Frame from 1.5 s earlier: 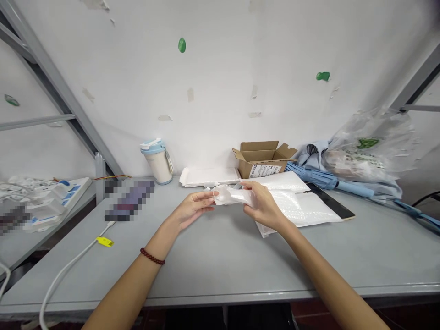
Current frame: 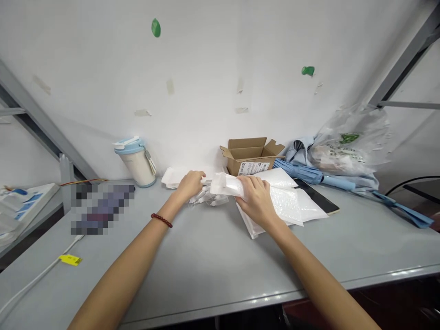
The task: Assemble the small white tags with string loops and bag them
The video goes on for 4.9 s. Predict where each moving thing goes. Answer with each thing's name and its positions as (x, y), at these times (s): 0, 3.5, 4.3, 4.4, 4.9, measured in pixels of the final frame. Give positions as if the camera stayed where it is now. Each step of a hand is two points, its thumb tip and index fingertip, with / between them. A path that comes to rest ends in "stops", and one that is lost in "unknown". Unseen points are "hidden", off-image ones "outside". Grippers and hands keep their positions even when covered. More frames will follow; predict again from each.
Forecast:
small white bubble mailer bag: (234, 186) (225, 197) stops
left hand: (198, 183)/(205, 177) (206, 197)/(209, 200) (217, 204)/(216, 209) (215, 204)/(214, 210) (211, 203)/(216, 211)

